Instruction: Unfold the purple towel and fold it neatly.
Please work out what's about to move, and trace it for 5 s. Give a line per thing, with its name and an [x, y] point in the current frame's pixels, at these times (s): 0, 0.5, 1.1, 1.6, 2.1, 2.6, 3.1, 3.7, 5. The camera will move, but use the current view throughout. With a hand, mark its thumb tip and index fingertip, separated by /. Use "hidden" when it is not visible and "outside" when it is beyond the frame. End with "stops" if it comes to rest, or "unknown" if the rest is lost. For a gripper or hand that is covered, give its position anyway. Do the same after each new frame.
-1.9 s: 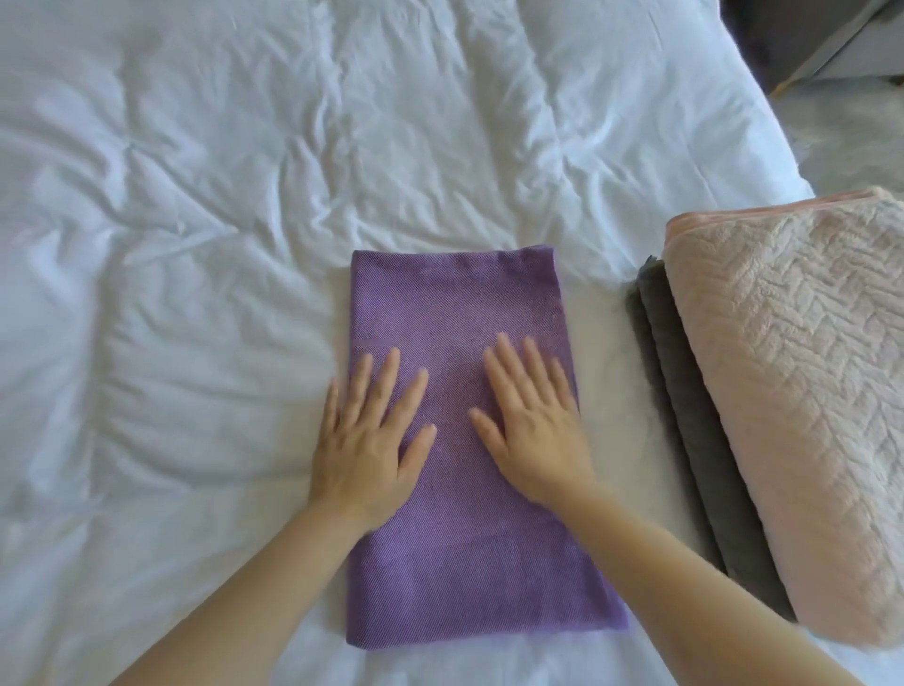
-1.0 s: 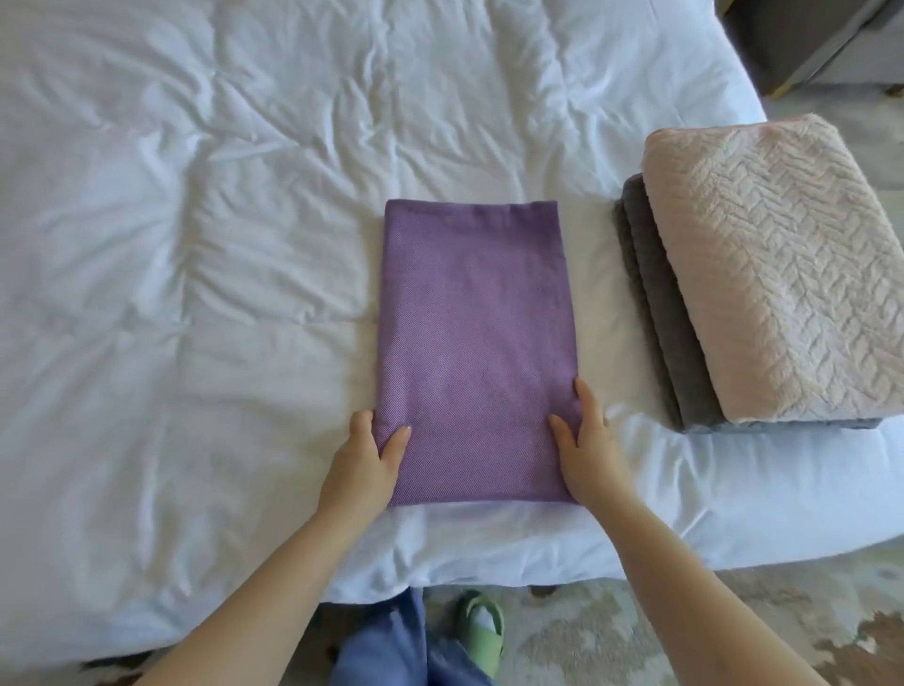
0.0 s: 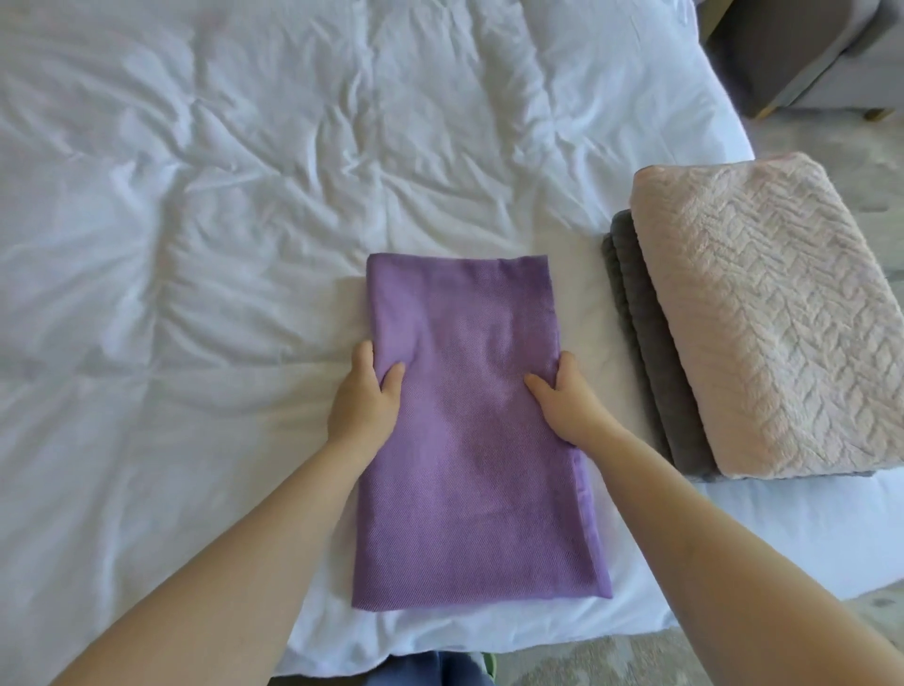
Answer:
purple towel: [469, 417] [581, 288] [774, 264] [737, 274] [783, 291] [781, 312] [773, 318] stops
left hand: [397, 360]/[374, 351] [547, 176]/[530, 147] [814, 131]/[796, 118] [746, 251]/[721, 267] [785, 286]/[738, 289] [774, 384]/[730, 384] [818, 394]/[778, 340] [803, 261]/[758, 209] [760, 186]/[691, 181]
right hand: [527, 370]/[545, 373] [753, 242]/[782, 243] outside outside/[891, 244] outside outside [858, 349]/[880, 292] [848, 241]/[876, 184] [812, 241]/[841, 210]

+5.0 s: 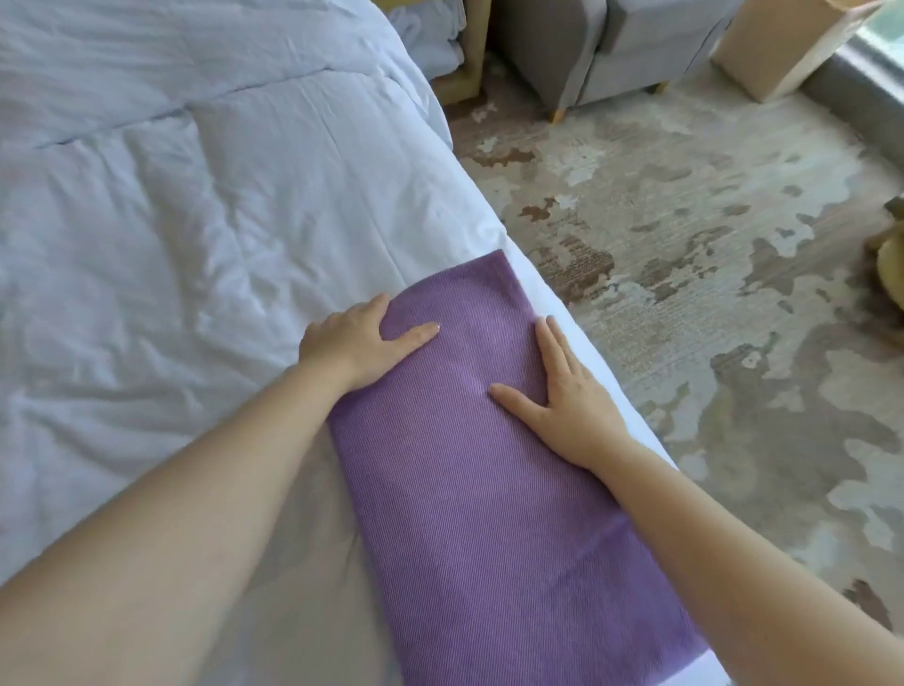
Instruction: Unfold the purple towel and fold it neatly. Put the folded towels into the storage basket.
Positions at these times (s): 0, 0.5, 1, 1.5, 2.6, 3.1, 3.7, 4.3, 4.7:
purple towel: [487, 474] [493, 492] [509, 477] [494, 473] [469, 464] [494, 468] outside outside outside
left hand: [434, 322]/[397, 304] [466, 334]/[424, 349] [367, 352]/[327, 395] [486, 424]/[494, 355] [382, 365]/[372, 350] [364, 382]/[378, 401] outside/[823, 277] outside outside
right hand: [492, 387]/[536, 314] [571, 492]/[569, 499] [562, 416]/[573, 403] [563, 430]/[583, 373] [575, 476]/[680, 446] [661, 498]/[635, 497] outside outside outside

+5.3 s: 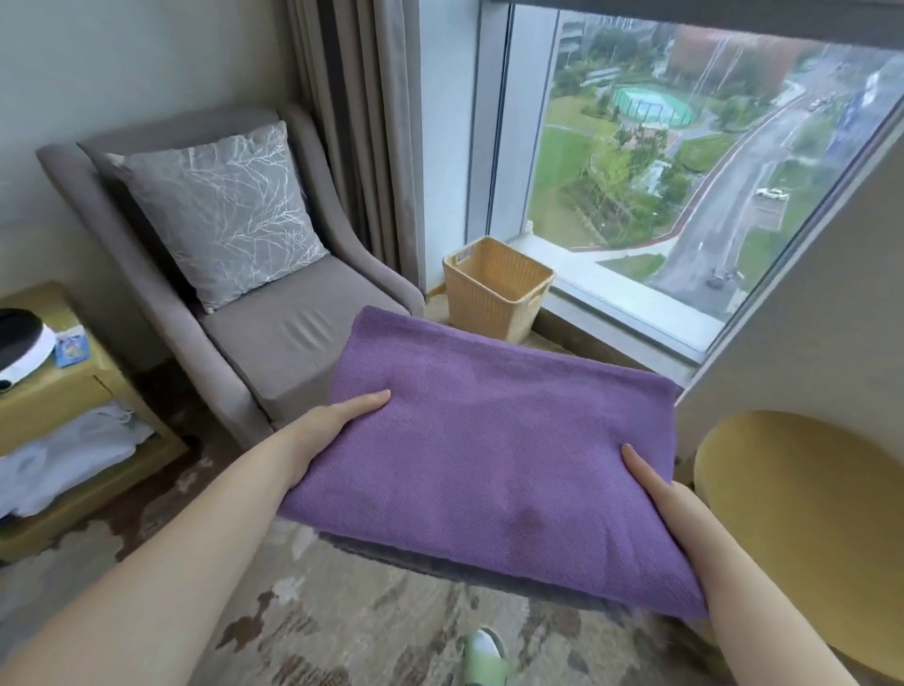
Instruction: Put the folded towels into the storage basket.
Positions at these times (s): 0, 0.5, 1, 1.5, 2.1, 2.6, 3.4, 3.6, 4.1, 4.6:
purple towel: [501, 453] [501, 257] [505, 163] [532, 142] [524, 182] [501, 252] [493, 297] stops
dark gray towel: [469, 576] [482, 325] [480, 207] hidden hidden hidden hidden hidden hidden hidden
left hand: [391, 395]/[392, 409] [433, 220]/[432, 245] [460, 131]/[460, 155] [494, 118]/[491, 140] [502, 162]/[499, 181] [486, 241]/[485, 242] [482, 288]/[477, 292] [481, 292]/[474, 296] [470, 290]/[494, 271] [460, 299]/[485, 285]
right hand: [626, 446]/[616, 471] [575, 260]/[570, 289] [557, 172]/[557, 204] [575, 149]/[572, 176] [555, 186]/[557, 210] [523, 256]/[528, 265] [510, 299]/[516, 311] [509, 303]/[516, 316] [499, 304]/[521, 284] [503, 325]/[519, 303]

